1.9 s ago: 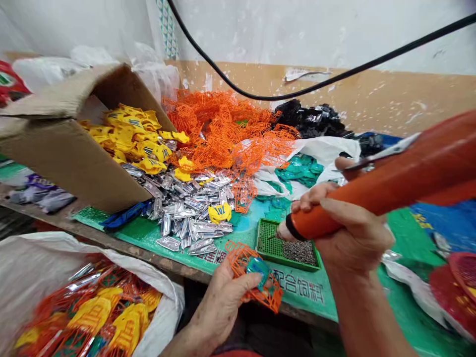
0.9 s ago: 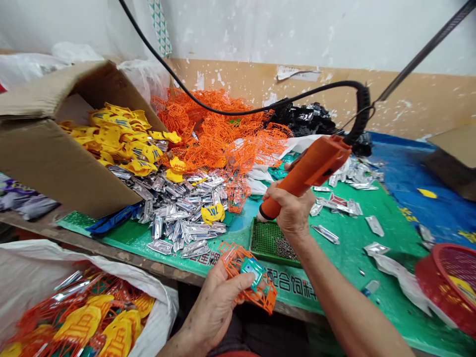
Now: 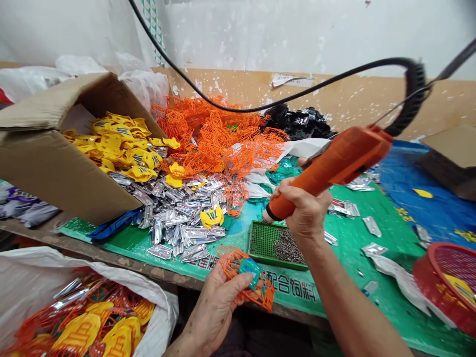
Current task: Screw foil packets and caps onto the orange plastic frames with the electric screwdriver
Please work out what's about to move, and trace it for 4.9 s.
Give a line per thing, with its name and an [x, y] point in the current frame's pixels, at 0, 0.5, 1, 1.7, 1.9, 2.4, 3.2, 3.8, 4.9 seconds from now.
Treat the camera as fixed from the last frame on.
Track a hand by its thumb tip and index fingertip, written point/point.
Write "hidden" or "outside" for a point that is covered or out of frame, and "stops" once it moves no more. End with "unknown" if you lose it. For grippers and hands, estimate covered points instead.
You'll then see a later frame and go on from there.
orange electric screwdriver: [324, 173] [369, 222] [354, 234] [357, 237] [359, 231] [361, 230] [368, 234] [367, 233] [361, 241]
orange plastic frame with teal cap: [248, 276] [248, 275] [246, 276] [248, 277] [249, 278] [249, 286] [251, 287] [252, 289] [251, 293]
left hand: [253, 271]/[249, 256] [254, 274]/[249, 253] [254, 274]/[249, 257] [258, 277]/[251, 257] [255, 274]/[253, 259] [251, 277]/[251, 265] [252, 278]/[253, 266] [254, 279]/[253, 272] [256, 289]/[257, 277]
right hand: [281, 185]/[288, 179] [317, 230]/[335, 206] [297, 241]/[317, 193] [290, 249]/[308, 209] [293, 247]/[311, 199] [291, 251]/[308, 195] [299, 250]/[315, 198] [298, 252]/[313, 198] [284, 262]/[298, 215]

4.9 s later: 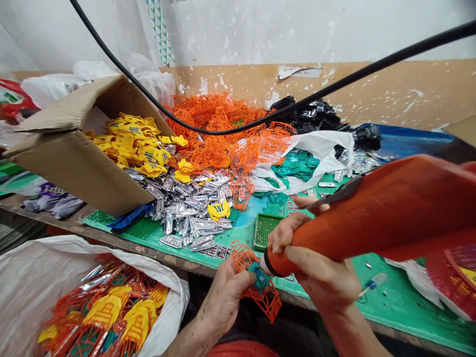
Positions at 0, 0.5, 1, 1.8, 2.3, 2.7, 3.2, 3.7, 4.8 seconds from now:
orange electric screwdriver: [361, 224] [377, 229] [326, 168] [301, 176] [301, 176] [373, 174] [370, 206] [366, 212] [369, 223]
orange plastic frame with teal cap: [257, 279] [257, 279] [261, 269] [257, 266] [255, 264] [250, 260] stops
left hand: [261, 275]/[262, 264] [266, 279]/[266, 263] [260, 269]/[262, 256] [259, 264]/[262, 250] [256, 259]/[258, 243] [250, 255]/[248, 244] [247, 259]/[245, 244] [249, 262]/[250, 241] [249, 259]/[249, 241]
right hand: [285, 245]/[300, 202] [293, 251]/[308, 201] [288, 178]/[293, 178] [273, 185]/[276, 180] [272, 187]/[275, 187] [314, 192]/[322, 173] [308, 225]/[328, 190] [307, 229]/[324, 182] [302, 232]/[325, 185]

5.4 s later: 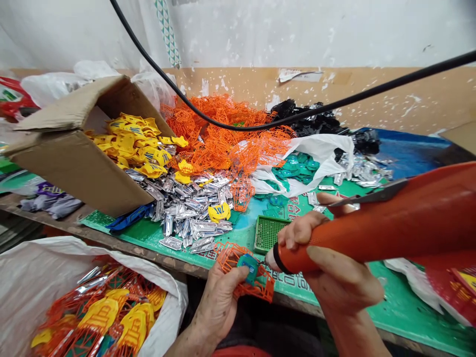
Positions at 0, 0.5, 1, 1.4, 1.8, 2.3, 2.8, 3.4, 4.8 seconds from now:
orange electric screwdriver: [373, 232] [385, 238] [374, 233] [384, 235] [400, 234] [401, 221] [393, 228] [399, 230] [388, 237]
orange plastic frame with teal cap: [246, 271] [248, 271] [246, 272] [246, 275] [247, 275] [251, 280] [261, 293] [262, 292] [251, 275]
left hand: [252, 265]/[249, 250] [252, 264]/[248, 251] [258, 265]/[252, 252] [255, 271]/[249, 262] [255, 270]/[252, 257] [256, 264]/[250, 240] [262, 267]/[265, 271] [262, 268]/[266, 273] [259, 269]/[251, 256]
right hand: [306, 245]/[326, 205] [305, 246]/[326, 206] [297, 245]/[319, 206] [306, 248]/[325, 201] [321, 244]/[341, 193] [326, 231]/[348, 196] [326, 238]/[346, 192] [328, 242]/[351, 197] [316, 248]/[336, 210]

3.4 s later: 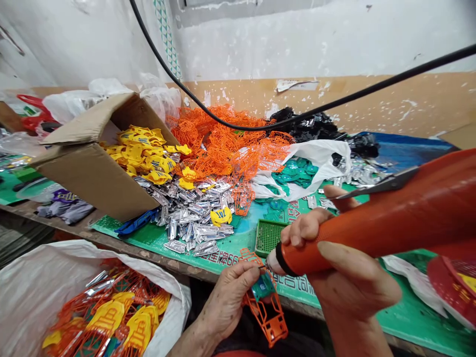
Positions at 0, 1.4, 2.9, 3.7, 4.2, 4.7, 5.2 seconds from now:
orange electric screwdriver: [379, 226] [371, 233] [340, 174] [308, 184] [306, 185] [309, 184] [338, 209]
orange plastic frame with teal cap: [263, 293] [253, 276] [251, 271] [249, 266] [250, 265] stops
left hand: [263, 269]/[267, 274] [260, 270]/[253, 258] [252, 262]/[245, 244] [252, 259]/[248, 242] [252, 259]/[249, 243] [250, 255]/[247, 244] [247, 251]/[245, 243]
right hand: [319, 240]/[339, 198] [310, 246]/[327, 211] [298, 187]/[309, 170] [276, 196]/[277, 199] [274, 197]/[276, 200] [277, 196]/[279, 200] [306, 219]/[319, 193]

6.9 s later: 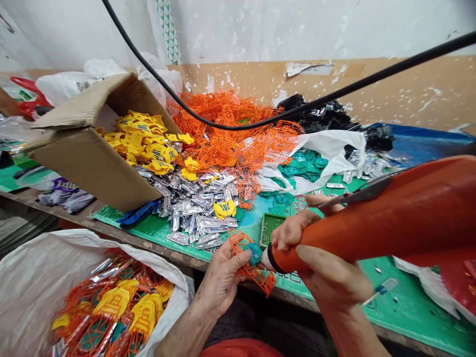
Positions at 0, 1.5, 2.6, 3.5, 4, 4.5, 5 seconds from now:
orange electric screwdriver: [366, 228] [468, 148] stops
orange plastic frame with teal cap: [252, 260] [245, 269] [247, 263] [259, 264] [265, 258] [277, 274] [280, 276]
silver foil packet: [342, 229] [342, 229] [336, 226] [264, 272] [265, 279] hidden hidden
left hand: [256, 250]/[253, 239] [248, 246]/[251, 243] [238, 249]/[240, 245] [264, 287]/[278, 267] [260, 287]/[286, 273] [264, 306]/[298, 294] [268, 308]/[301, 300]
right hand: [295, 244]/[312, 202] [349, 187]/[408, 163] [337, 230]/[339, 235] [262, 281]/[266, 270] [273, 285]/[273, 280] [286, 312]/[291, 309] [287, 314]/[296, 313]

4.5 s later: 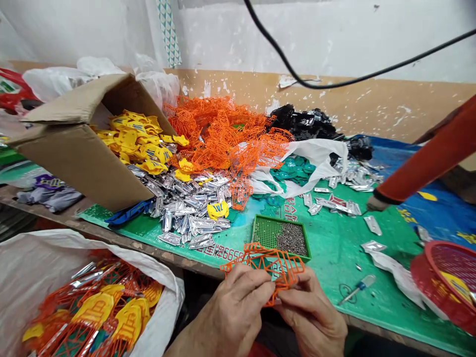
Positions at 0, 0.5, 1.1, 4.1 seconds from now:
orange plastic frame with teal cap: [266, 270] [269, 272] [263, 271] [248, 292]
left hand: [253, 301]/[285, 288] [257, 303]/[288, 294] [250, 290]/[267, 280] [262, 285]/[265, 292]
right hand: [274, 305]/[278, 301] [275, 309]/[283, 304] [272, 293]/[268, 293] unknown

